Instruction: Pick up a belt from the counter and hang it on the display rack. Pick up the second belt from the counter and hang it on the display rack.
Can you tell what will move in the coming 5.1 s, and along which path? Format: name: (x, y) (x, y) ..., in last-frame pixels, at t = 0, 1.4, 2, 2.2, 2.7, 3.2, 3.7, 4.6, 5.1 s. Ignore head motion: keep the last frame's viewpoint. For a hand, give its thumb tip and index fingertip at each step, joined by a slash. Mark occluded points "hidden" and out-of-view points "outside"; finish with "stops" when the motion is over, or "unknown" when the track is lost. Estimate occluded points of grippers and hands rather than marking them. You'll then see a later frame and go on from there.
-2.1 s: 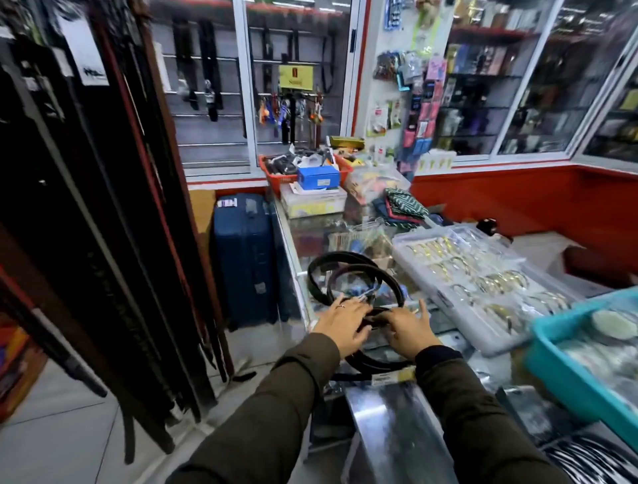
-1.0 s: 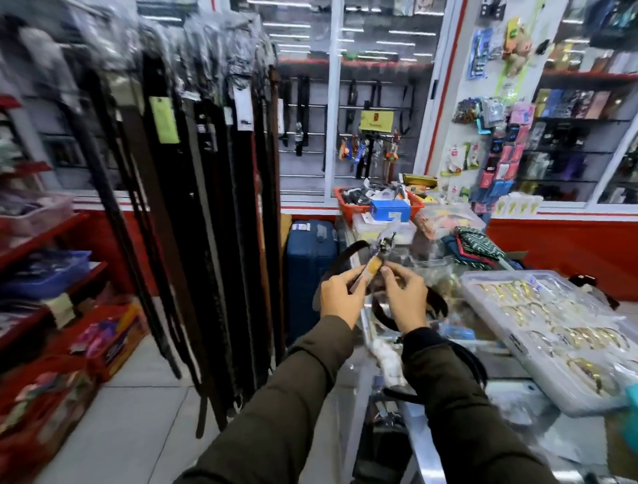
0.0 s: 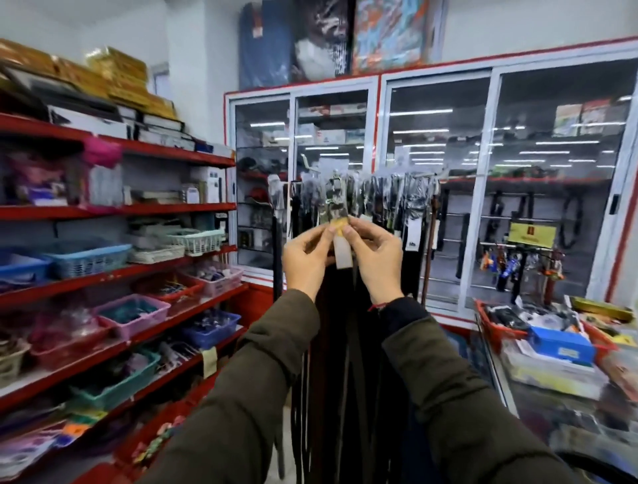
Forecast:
dark leather belt with yellow tag: (341, 334) (316, 325) stops
dark brown belt with yellow tag: outside outside outside outside outside outside outside (304, 326) (307, 314)
left hand: (331, 231)/(332, 226) (369, 330)/(368, 303) outside outside outside outside (427, 405)/(428, 384) (301, 196)/(301, 199) (306, 201)/(308, 207)
right hand: (344, 228)/(347, 221) (386, 331)/(398, 303) outside outside outside outside (444, 398)/(447, 383) (311, 195)/(316, 191) (318, 203)/(321, 201)

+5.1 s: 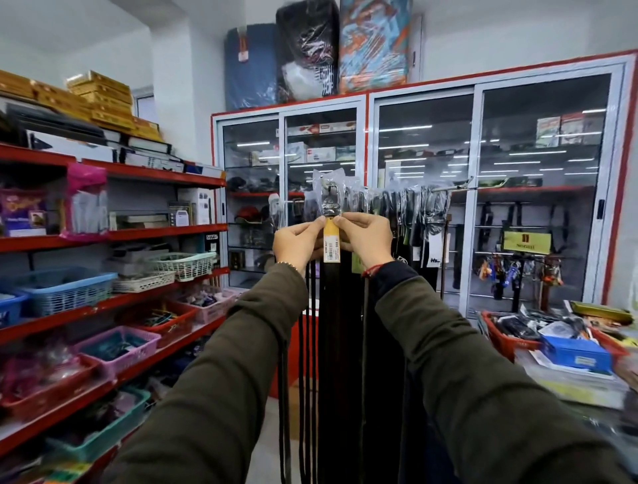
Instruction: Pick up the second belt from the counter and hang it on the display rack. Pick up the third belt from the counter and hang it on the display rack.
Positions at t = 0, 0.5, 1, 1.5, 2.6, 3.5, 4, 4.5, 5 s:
black belt with wrapped buckle: outside outside outside outside outside (515, 335) (471, 331) (459, 321) (459, 321)
left hand: (325, 221)/(325, 227) (377, 295)/(364, 261) (553, 439)/(543, 400) outside (514, 404)/(499, 396) (482, 206)/(468, 213) (466, 215)/(455, 219) (450, 233)/(447, 192) (438, 242)/(435, 203)
right hand: (337, 222)/(339, 219) (399, 290)/(405, 266) (582, 440)/(604, 415) outside (529, 421)/(529, 408) (493, 210)/(489, 208) (473, 220)/(468, 220) (460, 239)/(468, 203) (448, 241)/(457, 207)

